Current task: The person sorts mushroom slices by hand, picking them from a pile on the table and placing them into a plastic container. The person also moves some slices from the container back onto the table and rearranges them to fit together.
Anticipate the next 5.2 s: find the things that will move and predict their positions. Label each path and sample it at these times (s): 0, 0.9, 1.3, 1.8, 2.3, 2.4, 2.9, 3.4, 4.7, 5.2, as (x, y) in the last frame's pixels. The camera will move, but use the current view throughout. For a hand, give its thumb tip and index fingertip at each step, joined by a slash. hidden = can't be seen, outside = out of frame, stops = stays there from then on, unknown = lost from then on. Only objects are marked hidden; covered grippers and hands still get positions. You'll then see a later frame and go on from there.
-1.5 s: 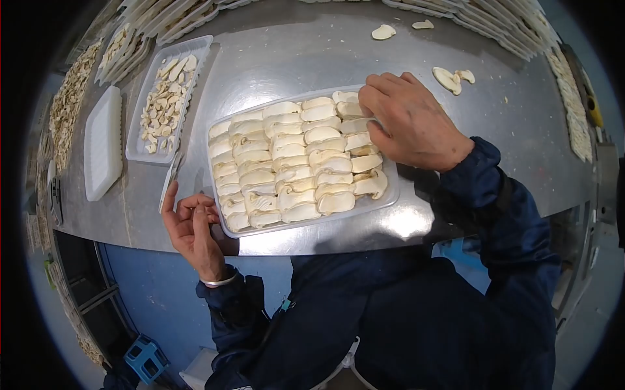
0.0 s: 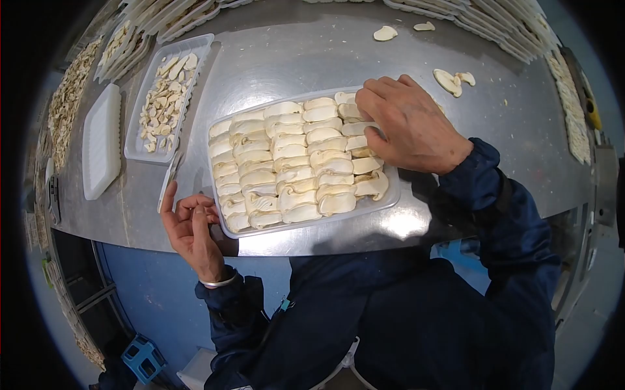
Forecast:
pale oblong mushroom slice: (357, 128) (459, 127) (458, 120) (456, 111) stops
right hand: (377, 127)/(379, 116) (478, 126)/(481, 123) (406, 79)/(395, 124) (382, 83)/(373, 117) (380, 74)/(371, 117) (378, 74)/(371, 116) (373, 78)/(368, 116) (371, 79)/(369, 117) (366, 83)/(365, 118) (363, 88)/(365, 124)

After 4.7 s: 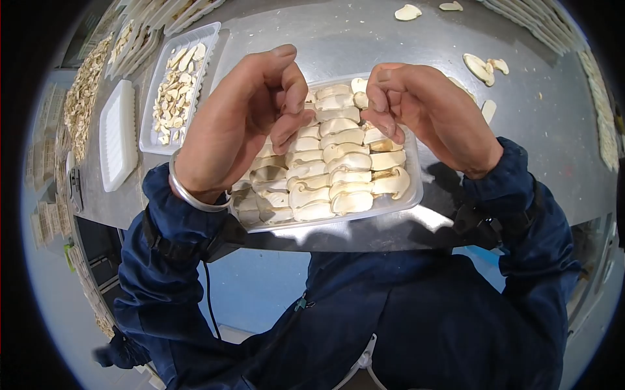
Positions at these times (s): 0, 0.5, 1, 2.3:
left hand: (279, 47)/(287, 114) (288, 68)/(287, 140) unknown
right hand: (384, 75)/(384, 115) (380, 81)/(384, 122) (381, 89)/(384, 121) (482, 112)/(484, 132)

